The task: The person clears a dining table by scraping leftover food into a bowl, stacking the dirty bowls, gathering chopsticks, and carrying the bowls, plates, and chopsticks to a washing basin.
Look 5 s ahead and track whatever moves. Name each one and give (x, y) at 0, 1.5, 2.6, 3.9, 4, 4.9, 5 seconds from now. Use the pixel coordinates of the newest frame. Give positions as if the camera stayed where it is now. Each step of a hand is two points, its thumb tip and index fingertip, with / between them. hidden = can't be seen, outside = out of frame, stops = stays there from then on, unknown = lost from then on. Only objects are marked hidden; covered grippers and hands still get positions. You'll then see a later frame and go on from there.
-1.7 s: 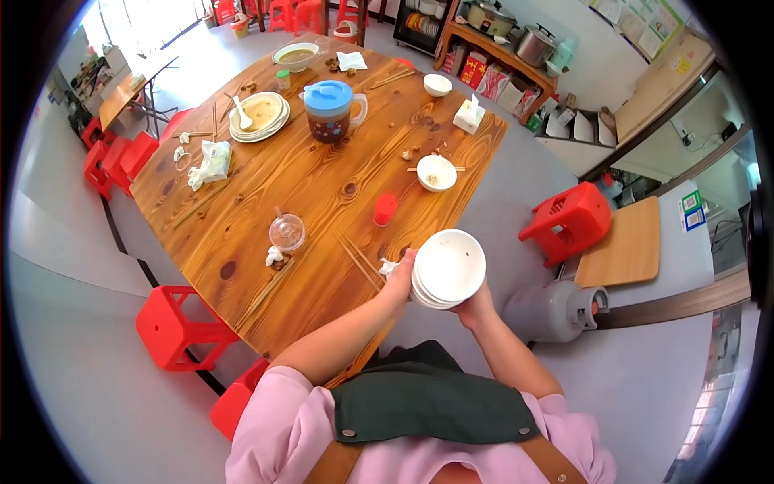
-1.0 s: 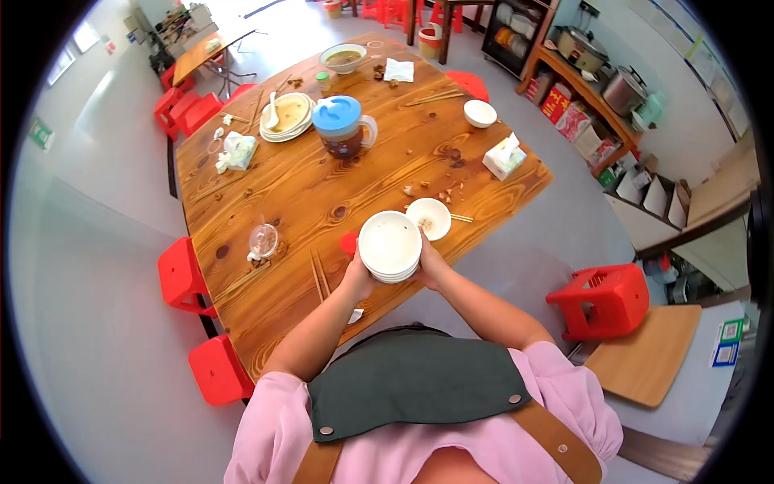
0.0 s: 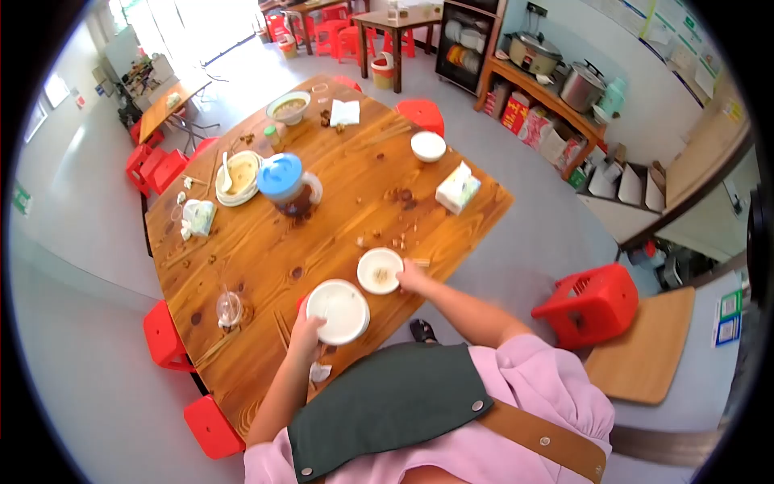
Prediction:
stack of white bowls: (337, 312) (335, 315) (330, 317) (333, 310) (332, 310) (541, 210) (563, 200)
white bowl with food residue: (380, 271) (414, 155) (321, 315) (330, 306) (329, 307) (536, 200) (560, 190)
left hand: (323, 322)/(318, 295) (308, 316)/(307, 305) (281, 319)/(309, 298) (310, 307)/(332, 301) (313, 308)/(334, 302) (521, 194)/(531, 209) (551, 184)/(558, 199)
right hand: (395, 272)/(396, 270) (425, 159)/(419, 162) (320, 289)/(322, 285) (341, 272)/(323, 298) (341, 277)/(326, 301) (573, 196)/(550, 200) (589, 193)/(571, 195)

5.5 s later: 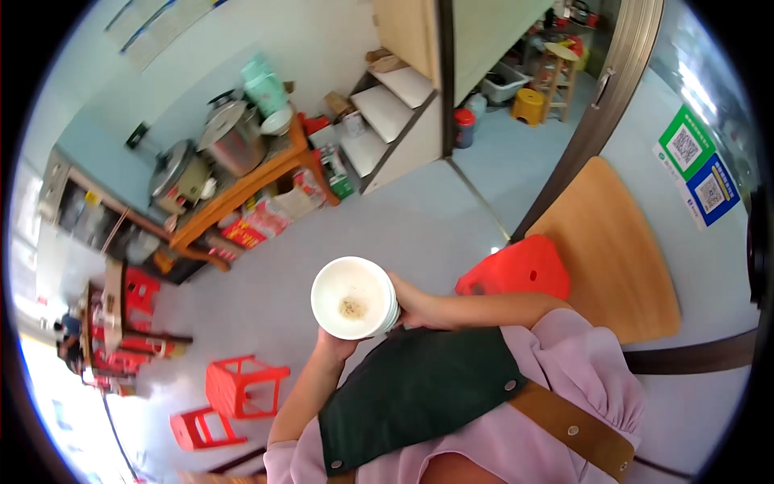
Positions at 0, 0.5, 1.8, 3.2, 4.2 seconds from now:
stack of white bowls: (358, 300) (440, 103) (591, 53) (608, 39) (630, 51)
white bowl with food residue: (352, 298) (438, 101) (592, 53) (608, 39) (631, 51)
left hand: (330, 298)/(357, 295) (428, 93)/(442, 100) (585, 42)/(591, 52) (606, 33)/(608, 37) (631, 52)/(632, 56)
right hand: (374, 268)/(354, 291) (466, 88)/(450, 97) (600, 55)/(592, 57) (614, 41)/(608, 41) (637, 55)/(634, 53)

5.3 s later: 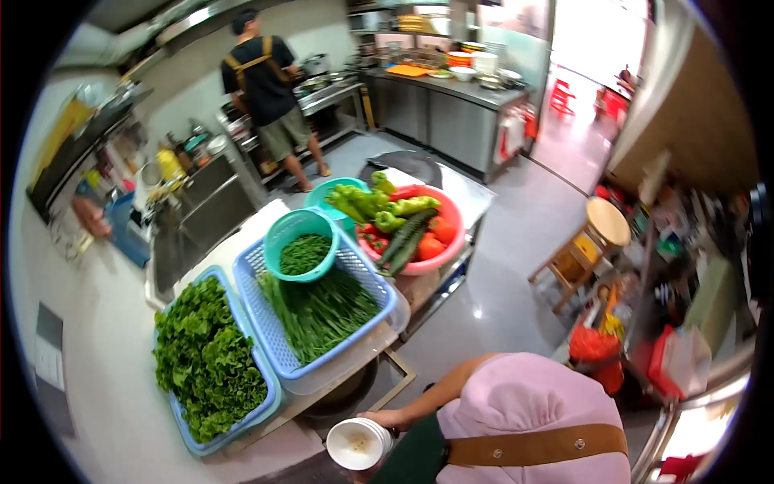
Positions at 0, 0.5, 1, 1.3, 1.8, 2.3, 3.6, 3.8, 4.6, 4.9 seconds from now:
stack of white bowls: (362, 444) (373, 427) (354, 395) (346, 375) (350, 373) (349, 377) (340, 395) stops
white bowl with food residue: (356, 444) (345, 433) (332, 413) (334, 390) (340, 384) (339, 388) (346, 356) (348, 347) (321, 366) (321, 366)
left hand: (364, 427)/(369, 420) (353, 433)/(360, 423) (339, 403)/(342, 398) (334, 385)/(339, 379) (339, 382)/(342, 377) (335, 388)/(339, 381) (340, 391)/(340, 389) (354, 401)/(348, 402) (348, 399)/(339, 399) (341, 397)/(338, 396)
right hand: (356, 414)/(353, 428) (363, 414)/(361, 423) (355, 405)/(344, 400) (342, 378)/(338, 377) (344, 371)/(342, 373) (344, 371)/(343, 375) (357, 348)/(354, 346) (362, 342)/(357, 340) (345, 380)/(343, 374) (348, 384)/(340, 381)

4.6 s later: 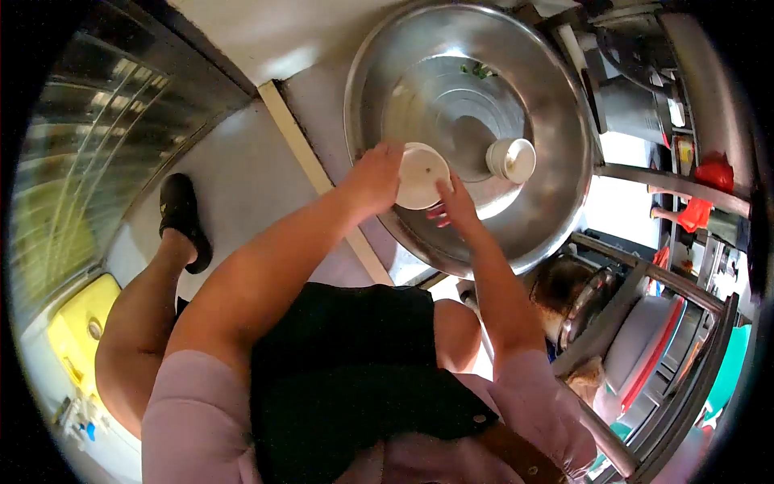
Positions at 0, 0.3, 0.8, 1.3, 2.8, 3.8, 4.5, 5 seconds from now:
stack of white bowls: (417, 175) (418, 176) (420, 169) (420, 169) (438, 157) (499, 177) hidden hidden
short stack of white bowls: hidden hidden (481, 198) (498, 198) (535, 185) (535, 185) hidden hidden
left hand: (391, 184)/(397, 156) (400, 162)/(402, 150) (445, 197)/(449, 169) (373, 197)/(370, 153) (374, 200)/(370, 155) (377, 204)/(370, 156) (323, 299)/(324, 241) unknown
right hand: (440, 183)/(448, 172) (432, 189)/(439, 167) (484, 215)/(485, 201) (491, 210)/(489, 207) (445, 157)/(471, 157) (438, 179)/(430, 158) (359, 443)/(371, 409) outside

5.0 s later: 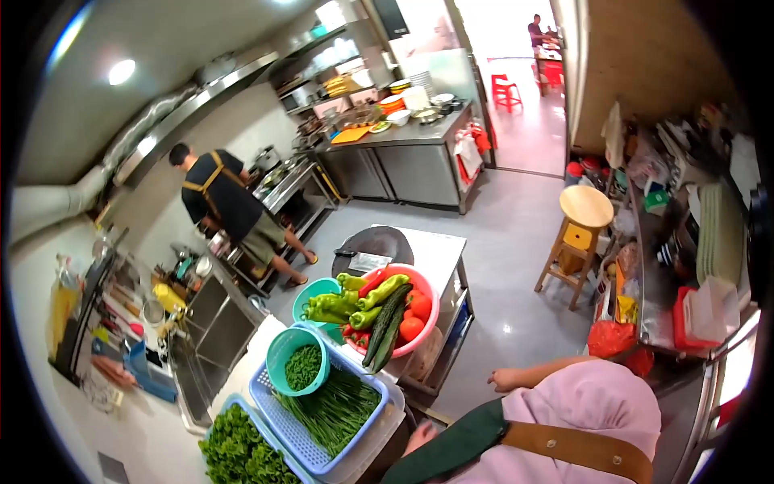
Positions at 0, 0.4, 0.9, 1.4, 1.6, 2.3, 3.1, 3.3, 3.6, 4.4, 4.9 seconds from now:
left hand: (436, 429)/(432, 423) (470, 352)/(470, 342) (495, 233)/(495, 238) (457, 195)/(457, 201) (471, 163)/(471, 167) (467, 172)/(464, 176) (505, 115)/(504, 118) (502, 113)/(500, 117) (497, 115)/(495, 118) (483, 97)/(480, 99) (475, 91)/(473, 94)
right hand: (495, 392)/(488, 385) (536, 361)/(533, 350) (551, 254)/(550, 252) (530, 179)/(530, 180) (529, 158)/(529, 160) (554, 149)/(554, 149) (545, 124)/(547, 126) (548, 117)/(550, 119) (549, 104)/(550, 105) (527, 93)/(530, 95) (487, 71)/(487, 72)

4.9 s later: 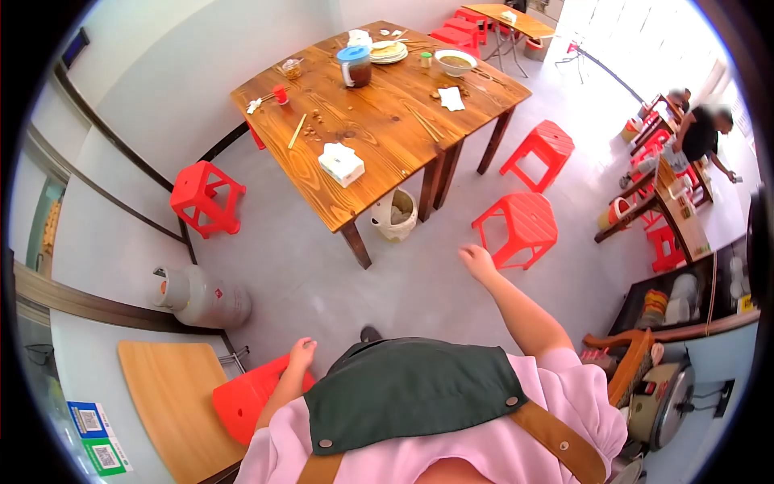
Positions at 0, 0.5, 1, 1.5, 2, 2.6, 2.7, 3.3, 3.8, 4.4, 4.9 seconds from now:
bunch of wooden chopsticks: (426, 125) (426, 125) (417, 113) (421, 113) (427, 111) (410, 114) (411, 112) (406, 114) (408, 76) (411, 29) (398, 100)
wooden chopsticks: hidden (489, 74) (489, 74) (489, 74) (486, 71) (437, 40) (420, 44) (412, 37) (405, 35) (409, 36) (389, 38)
pair of wooden chopsticks: hidden hidden (411, 37) (411, 37) (411, 37) (411, 37) (411, 37) (411, 37) (408, 31) (409, 24) (391, 34)
left hand: (316, 343)/(310, 339) (292, 273)/(287, 269) (290, 229)/(286, 224) (317, 133)/(313, 128) (421, 111)/(406, 109) (414, 117)/(408, 116) (417, 114)/(410, 114) (416, 114)/(410, 116) (410, 78)/(406, 76) (408, 34)/(408, 29) (404, 97)/(401, 101)
right hand: (462, 255)/(462, 250) (397, 157)/(402, 155) (423, 128)/(428, 118) (436, 104)/(436, 95) (495, 75)/(495, 72) (446, 45)/(444, 45) (432, 45)/(430, 44) (422, 40)/(420, 40) (418, 41)/(418, 41) (416, 30)/(419, 36) (401, 39)/(397, 38)

